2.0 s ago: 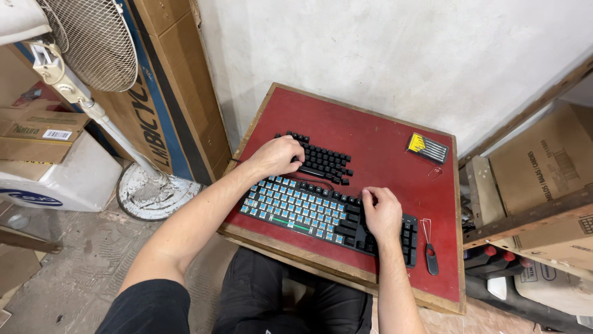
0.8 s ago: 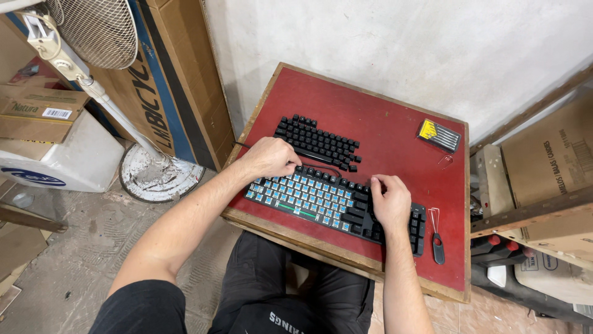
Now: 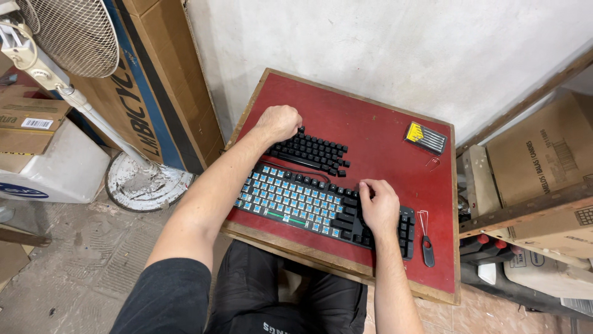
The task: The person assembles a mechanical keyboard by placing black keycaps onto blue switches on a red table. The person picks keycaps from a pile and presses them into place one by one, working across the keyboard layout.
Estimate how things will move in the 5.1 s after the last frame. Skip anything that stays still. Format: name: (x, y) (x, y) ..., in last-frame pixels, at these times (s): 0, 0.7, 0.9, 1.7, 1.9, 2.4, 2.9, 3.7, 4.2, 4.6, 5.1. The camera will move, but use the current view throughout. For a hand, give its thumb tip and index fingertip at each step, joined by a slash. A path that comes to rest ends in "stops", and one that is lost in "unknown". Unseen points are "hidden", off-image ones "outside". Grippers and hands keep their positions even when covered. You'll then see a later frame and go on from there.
black keycap: hidden hidden (311, 127) (280, 172) stops
black keycap: hidden hidden hidden hidden hidden hidden hidden hidden hidden (306, 124) (273, 167)
left hand: (295, 127)/(299, 127) (307, 130)/(312, 126) (309, 129)/(314, 124) (279, 176)/(274, 168) (280, 178)/(277, 169) (281, 177)/(279, 168) (276, 168)/(282, 171) (296, 124)/(299, 123) (301, 124)/(304, 125) (303, 127)/(307, 122) (274, 168)/(279, 164)

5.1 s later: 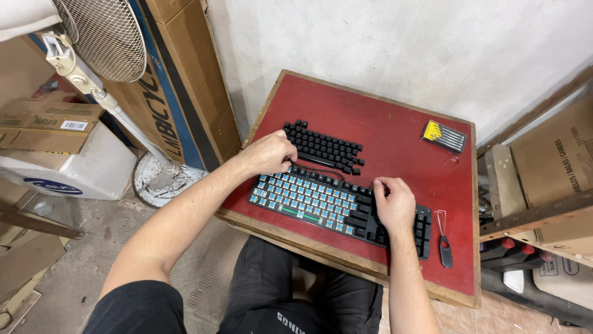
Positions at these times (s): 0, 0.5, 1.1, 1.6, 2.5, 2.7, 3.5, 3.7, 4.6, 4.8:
black keycap: hidden hidden hidden hidden (304, 130) (295, 139) (281, 164) stops
left hand: (288, 165)/(292, 161) (286, 171)/(286, 165) (295, 152)/(295, 147) (306, 120)/(302, 123) (305, 133)/(303, 128) (295, 144)/(295, 138) (281, 170)/(285, 162) (282, 171)/(286, 163) (294, 132)/(291, 132) (301, 123)/(296, 120)

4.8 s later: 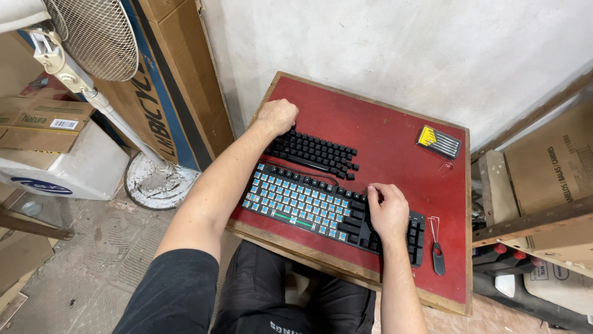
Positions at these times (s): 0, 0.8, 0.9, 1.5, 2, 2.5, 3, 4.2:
black keycap: hidden (280, 127) (270, 137) (260, 164) stops
left hand: (295, 125)/(289, 122) (281, 132)/(283, 129) (270, 142)/(275, 136) (258, 170)/(263, 162) (258, 171)/(262, 163) (259, 169)/(262, 161) (270, 137)/(270, 136) (272, 126)/(272, 124)

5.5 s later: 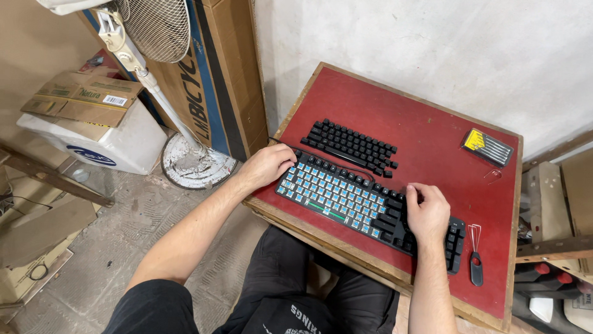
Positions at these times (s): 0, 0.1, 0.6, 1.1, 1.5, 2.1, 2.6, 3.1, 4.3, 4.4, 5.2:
black keycap: hidden hidden hidden hidden hidden (317, 128) (306, 120) (297, 150) (291, 169) stops
left hand: (293, 164)/(293, 163) (293, 164)/(293, 163) (286, 162)/(290, 164) (283, 161)/(291, 162) (296, 137)/(299, 138) (307, 121)/(315, 126) (304, 124)/(304, 120) (293, 151)/(296, 145) (288, 171)/(287, 172) (285, 169)/(285, 171) (302, 130)/(311, 128)

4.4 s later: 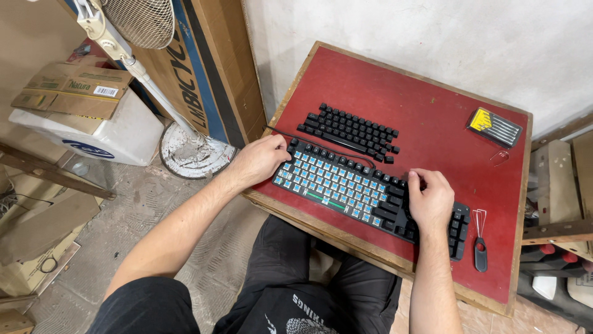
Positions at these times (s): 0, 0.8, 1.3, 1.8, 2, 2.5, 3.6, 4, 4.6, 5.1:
wide black keycap: (311, 123) (311, 123) (305, 109) (292, 142) (286, 163) stops
left hand: (281, 157)/(281, 159) (298, 115)/(307, 112) (299, 115)/(302, 109) (289, 142)/(292, 139) (285, 160)/(287, 158) (284, 168)/(285, 167) (282, 170)/(283, 168) (281, 167)/(283, 166) (278, 164)/(282, 166) (286, 142)/(289, 146)

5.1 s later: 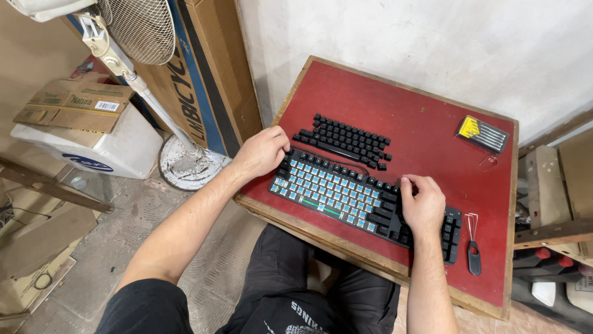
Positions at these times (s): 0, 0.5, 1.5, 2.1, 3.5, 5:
black keycap: hidden hidden hidden hidden (312, 123) (287, 163)
left hand: (282, 150)/(285, 155) (295, 123)/(304, 125) (305, 120)/(311, 124) (289, 124)/(298, 131) (310, 122)/(310, 129) (278, 164)/(281, 161)

